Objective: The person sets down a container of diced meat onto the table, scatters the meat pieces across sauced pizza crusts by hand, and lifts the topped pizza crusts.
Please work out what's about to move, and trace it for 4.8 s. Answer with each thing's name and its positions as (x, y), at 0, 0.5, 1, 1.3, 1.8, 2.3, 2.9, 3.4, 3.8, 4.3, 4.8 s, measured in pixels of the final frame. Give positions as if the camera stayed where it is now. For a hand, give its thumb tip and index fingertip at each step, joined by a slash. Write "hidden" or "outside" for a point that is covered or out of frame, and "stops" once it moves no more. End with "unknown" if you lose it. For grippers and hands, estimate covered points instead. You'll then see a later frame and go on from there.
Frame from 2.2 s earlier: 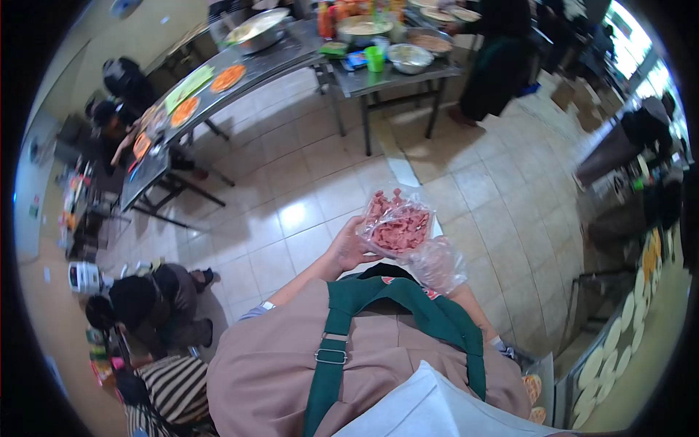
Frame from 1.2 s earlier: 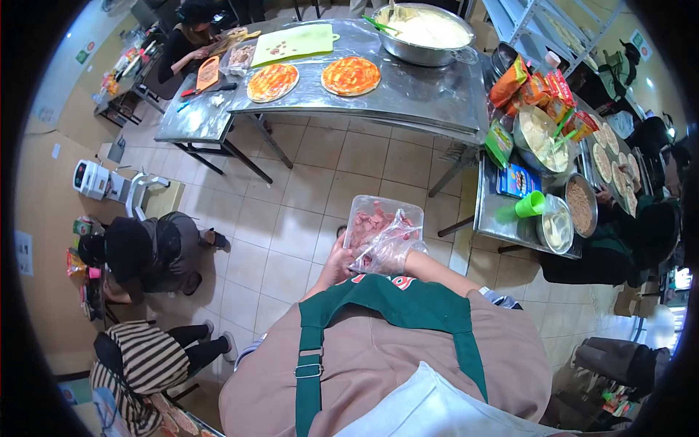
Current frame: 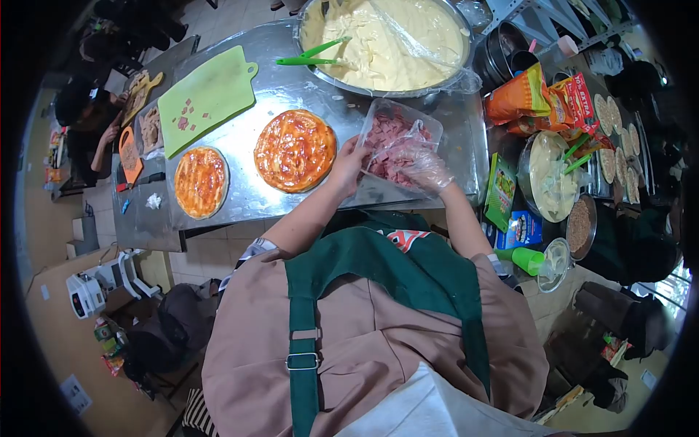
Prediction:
handful of diced pink meat: hidden (413, 166) (255, 159) (232, 162) (224, 168) (226, 168) (235, 170) (238, 168) (242, 167) (247, 162) (249, 161)
left hand: (367, 150)/(367, 137) (347, 151)/(347, 140) (251, 135)/(264, 125) (229, 143)/(236, 135) (221, 143)/(226, 141) (222, 148)/(228, 150) (239, 150)/(241, 154) (238, 152)/(240, 149) (243, 148)/(248, 148) (249, 142)/(252, 143) (250, 143)/(253, 143)
right hand: (399, 170)/(396, 159) (409, 174)/(404, 166) (255, 164)/(248, 152) (224, 162)/(217, 159) (211, 151)/(215, 148) (227, 147)/(231, 142) (238, 153)/(242, 149) (266, 132)/(267, 130) (257, 132)/(260, 127) (263, 126)/(266, 126) (261, 128)/(263, 131)

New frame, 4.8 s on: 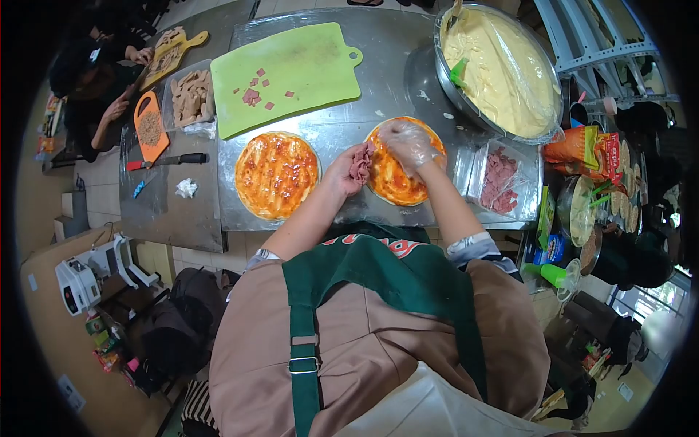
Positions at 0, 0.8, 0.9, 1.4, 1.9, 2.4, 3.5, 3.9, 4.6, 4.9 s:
handful of diced pink meat: (360, 166) (359, 165) (361, 169) (362, 173) (339, 169) (285, 180) (271, 90) (256, 86) (256, 116) (280, 118)
left hand: (364, 145)/(369, 147) (355, 141)/(366, 147) (357, 142)/(368, 149) (362, 146)/(369, 155) (338, 145)/(342, 150) (273, 157)/(278, 158) (281, 73)/(284, 71) (242, 75)/(250, 75) (254, 101)/(259, 102) (283, 97)/(290, 100)
right hand: (386, 133)/(383, 136) (389, 129)/(392, 125) (371, 142)/(373, 139) (373, 151)/(375, 151) (349, 151)/(348, 148) (317, 100)/(314, 97) (326, 102)/(334, 104) (304, 93)/(310, 93) (279, 83)/(282, 84) (287, 98)/(289, 92)

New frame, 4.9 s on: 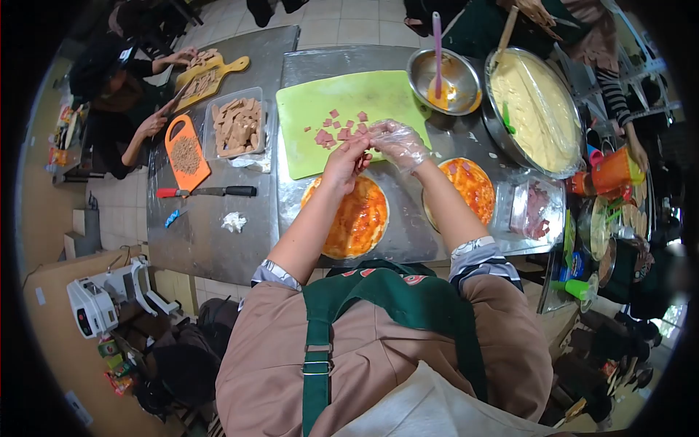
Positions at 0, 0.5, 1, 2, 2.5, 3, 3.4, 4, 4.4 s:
handful of diced pink meat: (359, 160) (432, 193) (440, 207) (448, 211) (441, 218) (427, 226) (412, 220) (413, 215) (408, 208)
left hand: (364, 139)/(369, 142) (437, 172)/(442, 175) (443, 189)/(448, 193) (452, 197)/(457, 198) (445, 203)/(448, 200) (431, 207)/(437, 212) (413, 203)/(420, 207) (414, 199)/(420, 202) (406, 193)/(417, 191)
right hand: (370, 140)/(369, 134) (449, 180)/(450, 178) (483, 174)/(480, 174) (484, 190)/(484, 189) (464, 205)/(460, 202) (442, 215)/(442, 213) (437, 186)/(440, 185) (436, 205)/(441, 204) (436, 199)/(436, 196)

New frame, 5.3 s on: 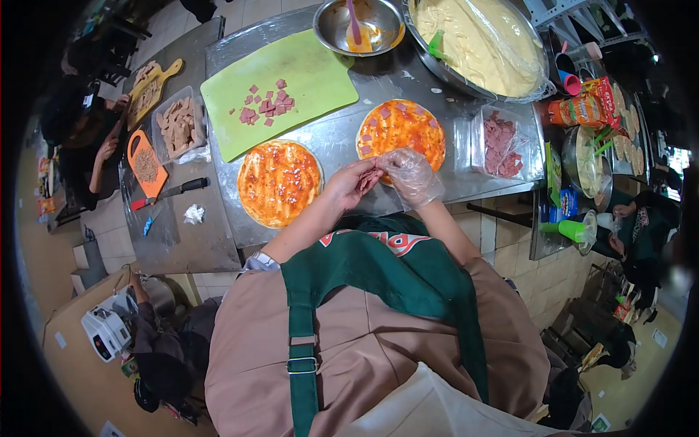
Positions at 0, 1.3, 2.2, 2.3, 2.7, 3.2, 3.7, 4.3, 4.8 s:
handful of diced pink meat: (368, 179) (398, 184) (412, 191) (409, 190) (385, 194) (347, 196) (353, 195) (352, 192) (350, 188)
left hand: (371, 160)/(378, 162) (402, 164)/(405, 163) (417, 175)/(422, 174) (412, 174)/(416, 173) (388, 177)/(388, 175) (346, 177)/(352, 176) (357, 178)/(361, 177) (359, 180)/(359, 173) (354, 174)/(360, 174)
right hand: (384, 172)/(383, 164) (444, 134)/(442, 134) (435, 175)/(433, 177) (438, 165)/(439, 168) (403, 177)/(405, 172) (374, 164)/(376, 161) (366, 185)/(367, 181) (384, 172)/(388, 171) (397, 185)/(401, 188)

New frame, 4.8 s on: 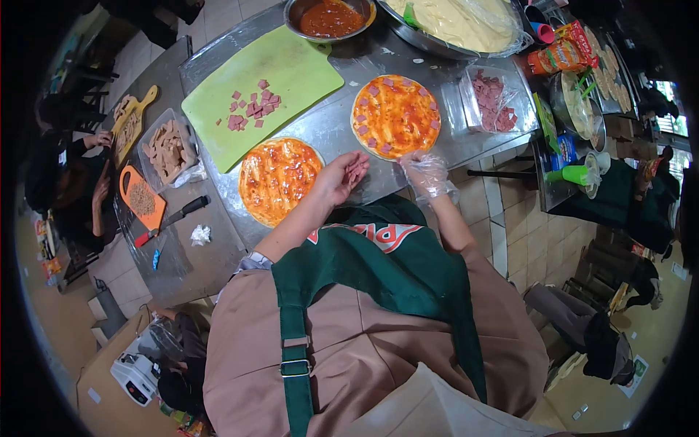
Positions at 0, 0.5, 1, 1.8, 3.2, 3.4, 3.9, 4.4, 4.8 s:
handful of diced pink meat: (355, 170) (357, 158) (383, 161) (376, 154) (398, 153) (397, 160) (355, 161) (344, 155) (360, 158)
left hand: (357, 156)/(362, 155) (351, 146)/(364, 137) (381, 143)/(399, 139) (375, 133)/(381, 134) (386, 132)/(404, 127) (393, 141)/(403, 132) (345, 152)/(351, 141) (324, 141)/(346, 132) (338, 137)/(367, 138)
right hand: (402, 159)/(405, 162) (394, 150)/(393, 148) (399, 156)/(398, 152) (428, 144)/(429, 144) (418, 145)/(418, 141) (411, 151)/(409, 147) (378, 113)/(383, 113) (355, 137)/(354, 132) (366, 131)/(366, 129)

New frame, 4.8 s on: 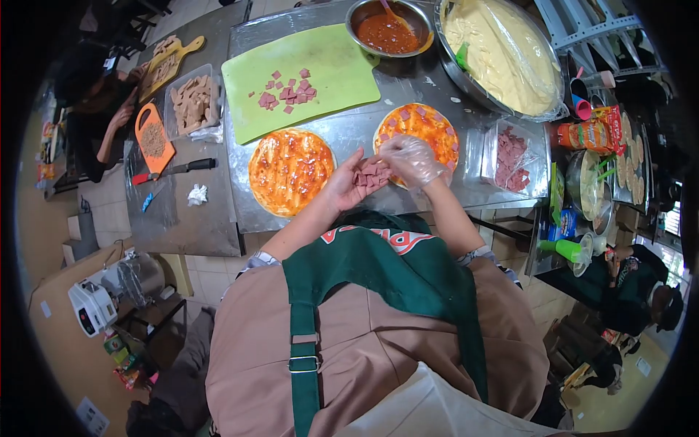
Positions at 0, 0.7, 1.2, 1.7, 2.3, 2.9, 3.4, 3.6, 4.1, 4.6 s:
handful of diced pink meat: (372, 174) (354, 160) (369, 174) (376, 184) (382, 186) (382, 192) (368, 187) (369, 185) (377, 182) (369, 186)
left hand: (359, 148)/(385, 158) (334, 136)/(366, 141) (368, 151)/(380, 156) (381, 166)/(386, 170) (387, 169)/(391, 170) (385, 173)/(390, 176) (368, 168)/(376, 170) (370, 165)/(378, 168) (378, 164)/(387, 166) (372, 164)/(378, 167)
right hand: (386, 151)/(387, 149) (376, 141)/(378, 136) (382, 153)/(382, 156) (398, 178)/(398, 172) (397, 176)/(400, 168) (399, 185)/(398, 180) (401, 151)/(403, 152) (395, 151)/(401, 148) (412, 144)/(415, 138) (411, 129)/(414, 127)

